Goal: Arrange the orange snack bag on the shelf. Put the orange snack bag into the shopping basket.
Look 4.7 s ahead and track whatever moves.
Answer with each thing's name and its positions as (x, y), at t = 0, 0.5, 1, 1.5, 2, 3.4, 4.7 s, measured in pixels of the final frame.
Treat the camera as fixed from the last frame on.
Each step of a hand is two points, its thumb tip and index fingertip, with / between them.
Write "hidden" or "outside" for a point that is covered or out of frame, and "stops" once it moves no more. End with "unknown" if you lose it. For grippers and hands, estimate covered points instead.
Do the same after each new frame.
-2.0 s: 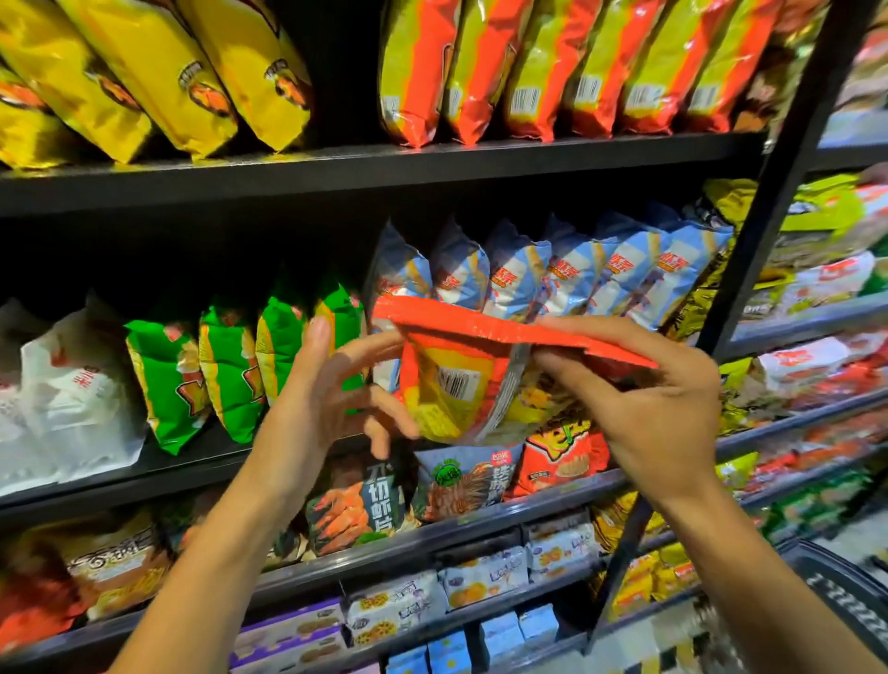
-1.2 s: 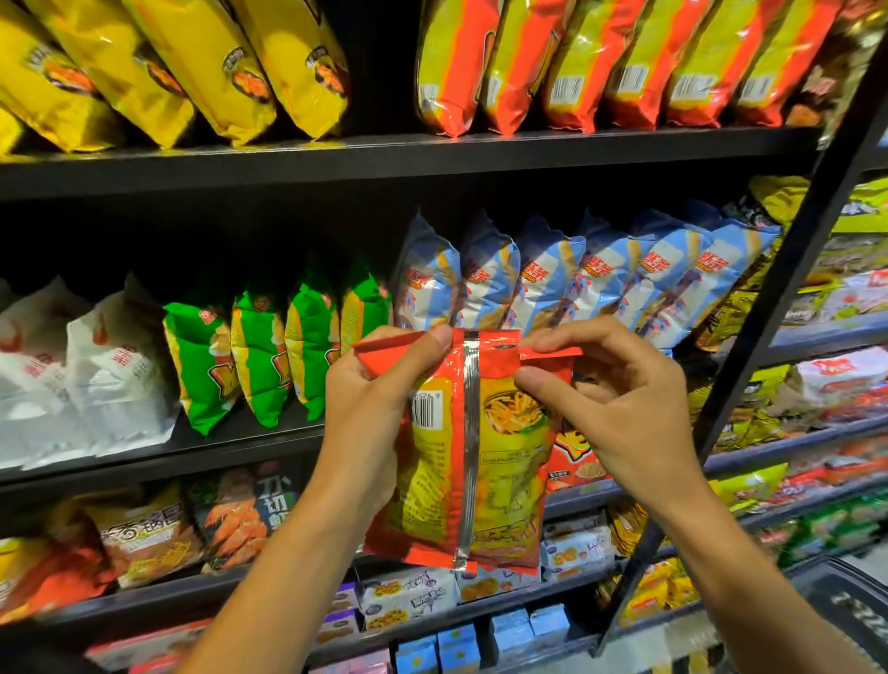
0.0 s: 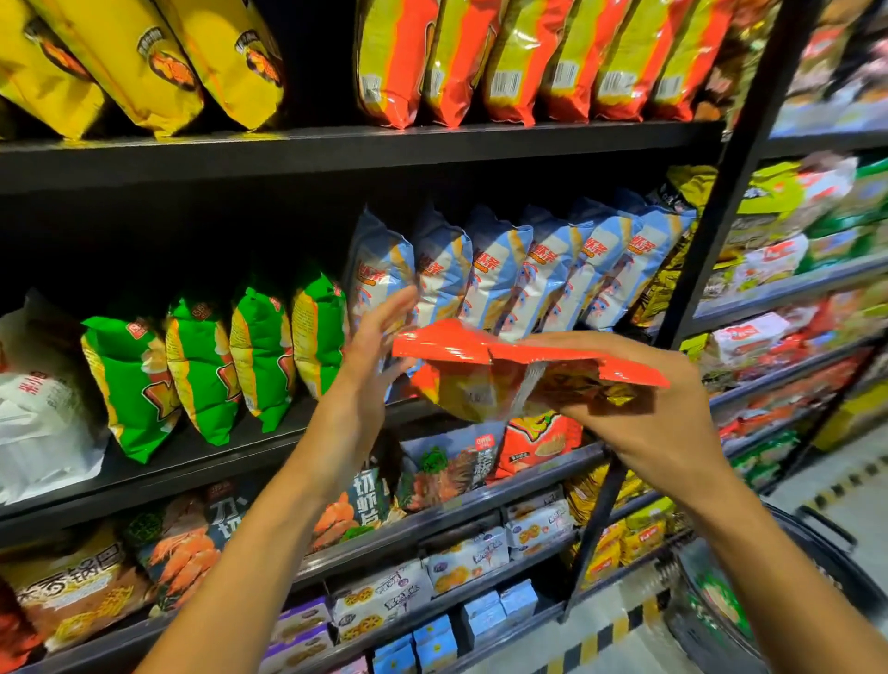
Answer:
orange snack bag: (520, 368) (685, 416) outside outside outside (751, 630) (792, 607)
left hand: (399, 326)/(419, 301) (629, 385)/(613, 335) outside/(880, 373) outside outside (723, 543)/(729, 516) (837, 453)/(846, 435)
right hand: (543, 392)/(540, 345) (688, 466)/(687, 413) outside outside outside (760, 628)/(785, 641) outside

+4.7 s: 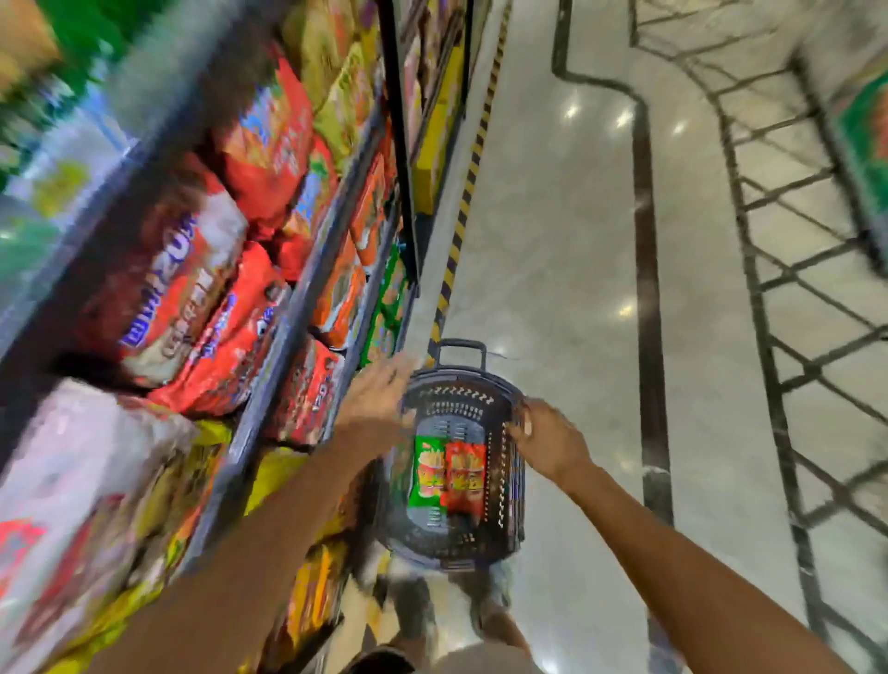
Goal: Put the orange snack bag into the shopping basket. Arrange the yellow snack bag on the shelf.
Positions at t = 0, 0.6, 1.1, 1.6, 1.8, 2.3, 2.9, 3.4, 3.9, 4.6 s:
left hand: (409, 424)/(407, 371) (482, 437)/(450, 347) outside unknown
right hand: (508, 425)/(512, 403) (591, 404)/(578, 341) outside unknown

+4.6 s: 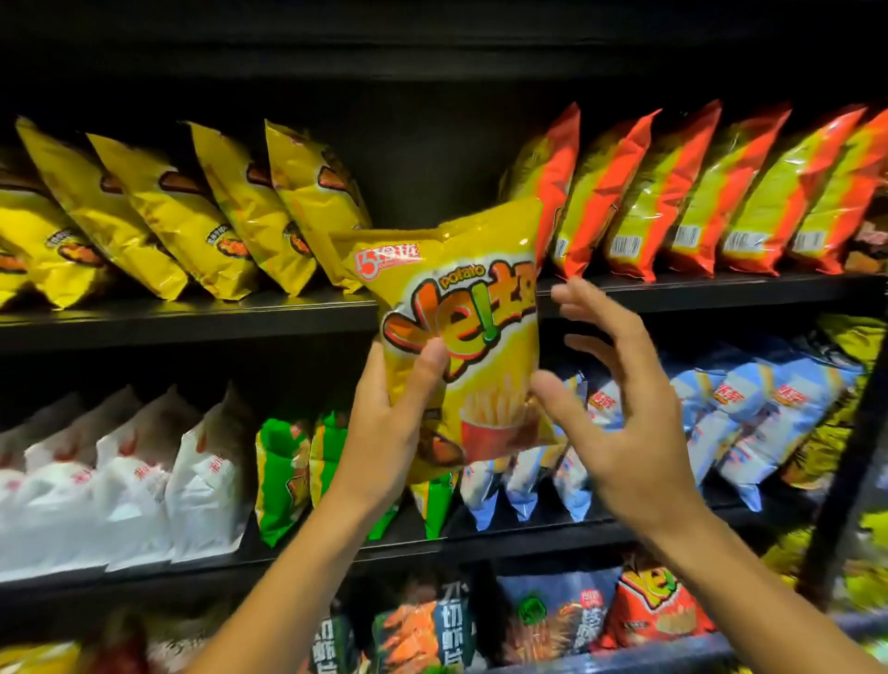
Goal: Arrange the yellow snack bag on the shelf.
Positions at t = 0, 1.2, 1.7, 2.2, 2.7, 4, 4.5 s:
yellow snack bag: (458, 341) (448, 518) (438, 536) (446, 542) (466, 443) (411, 440) (452, 422)
left hand: (437, 344)/(437, 311) (431, 453)/(419, 435) (416, 443)/(406, 454) (392, 420)/(405, 432) (440, 489)/(417, 405) (349, 418)/(357, 402) (405, 413)/(404, 371)
right hand: (531, 377)/(563, 290) (482, 465)/(474, 435) (466, 479)/(455, 460) (510, 404)/(460, 432) (502, 406)/(504, 377) (505, 436)/(446, 396) (482, 461)/(491, 389)

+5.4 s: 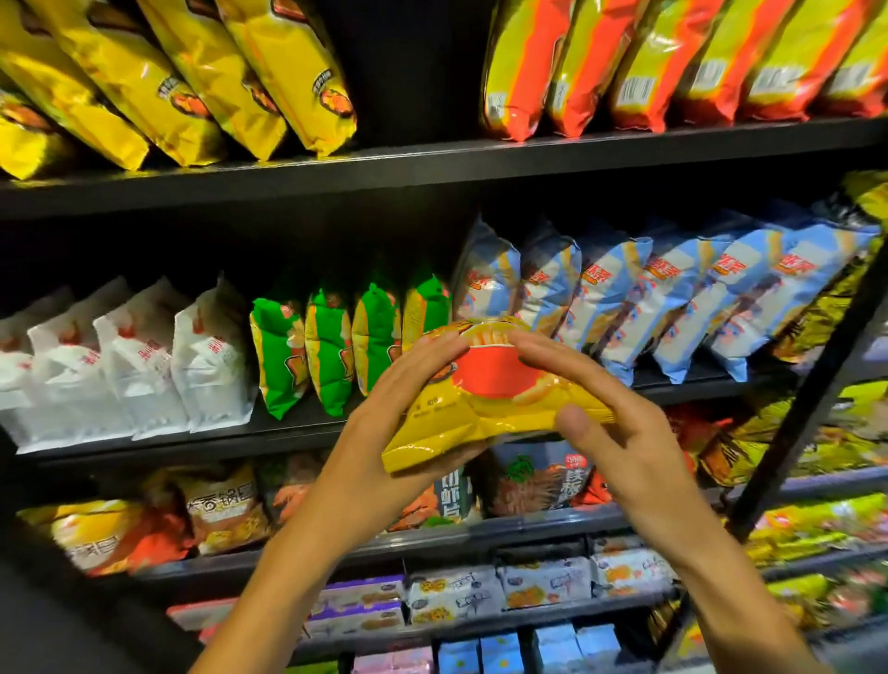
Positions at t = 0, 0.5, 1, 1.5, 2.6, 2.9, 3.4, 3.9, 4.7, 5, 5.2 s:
yellow snack bag: (486, 389) (542, 416) (530, 421) (540, 429) (483, 189) (435, 97) outside (449, 40) (467, 66) stops
left hand: (481, 451)/(462, 344) (546, 456)/(520, 368) (463, 394)/(510, 374) (453, 405)/(511, 385) (503, 261)/(409, 153) (464, 137)/(389, 82) (460, 30)/outside (471, 94)/(423, 22) (389, 80)/(358, 14) (233, 126)/(220, 83) (228, 132)/(220, 94)
right hand: (539, 398)/(522, 334) (584, 391)/(580, 386) (611, 409)/(581, 370) (632, 377)/(580, 396) (573, 252)/(564, 146) (519, 174)/(535, 45) (525, 88)/(538, 17) (528, 98)/(538, 46) (517, 97)/(526, 29) (343, 77)/outside (274, 89)/(328, 11)

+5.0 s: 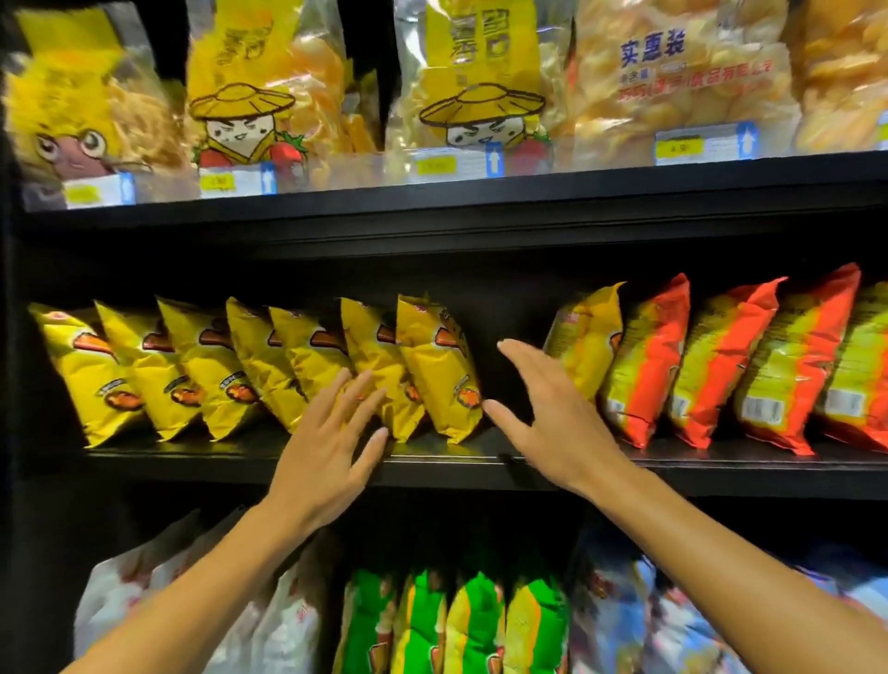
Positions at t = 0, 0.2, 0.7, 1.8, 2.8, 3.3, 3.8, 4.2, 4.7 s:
yellow snack bag: (440, 367) (436, 366) (456, 332) outside outside outside outside outside outside
left hand: (387, 428)/(383, 387) (381, 428)/(380, 392) (374, 427)/(372, 389) outside outside outside outside outside outside
right hand: (485, 402)/(499, 340) (422, 394)/(472, 339) (432, 383)/(477, 318) outside outside outside outside outside outside

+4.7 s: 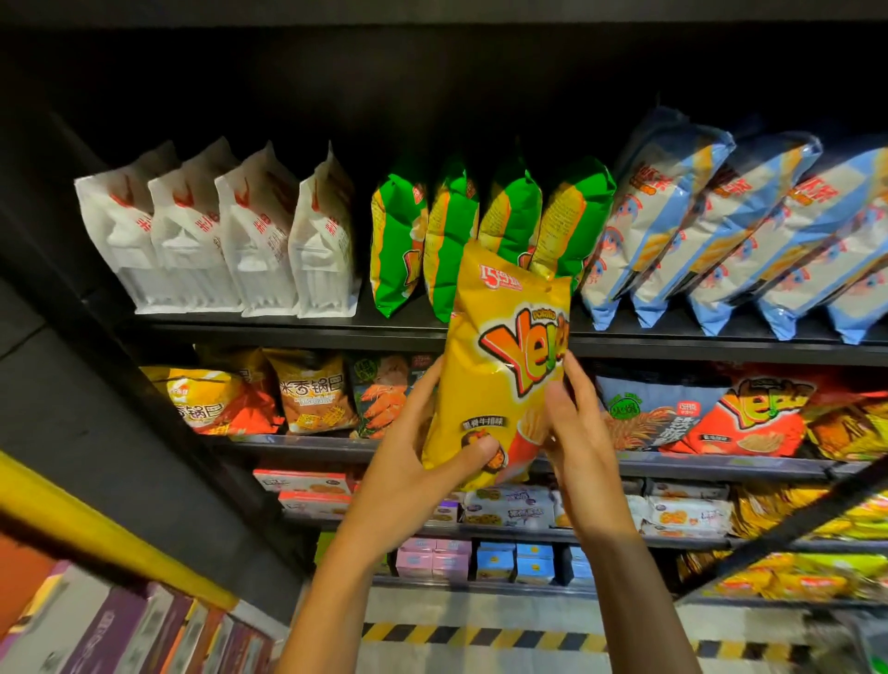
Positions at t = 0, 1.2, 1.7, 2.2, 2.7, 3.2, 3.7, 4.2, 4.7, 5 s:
yellow snack bag: (499, 368) (452, 362) (443, 382) (474, 369) (505, 414) (494, 421) (509, 431) (509, 433) (501, 445) (505, 429)
left hand: (493, 445)/(462, 356) (406, 375)/(407, 352) (394, 399)/(418, 388) (413, 396)/(424, 356) (511, 493)/(497, 388) (483, 470)/(461, 381) (483, 455)/(480, 375) (481, 455)/(481, 398) (442, 411)/(484, 410) (429, 393)/(484, 385)
right hand: (542, 383)/(550, 344) (560, 380)/(493, 369) (531, 407)/(485, 373) (484, 461)/(509, 376) (552, 409)/(522, 390) (548, 448)/(542, 374) (571, 408)/(548, 384) (569, 411)/(543, 386) (582, 409)/(540, 396) (585, 401)/(546, 385)

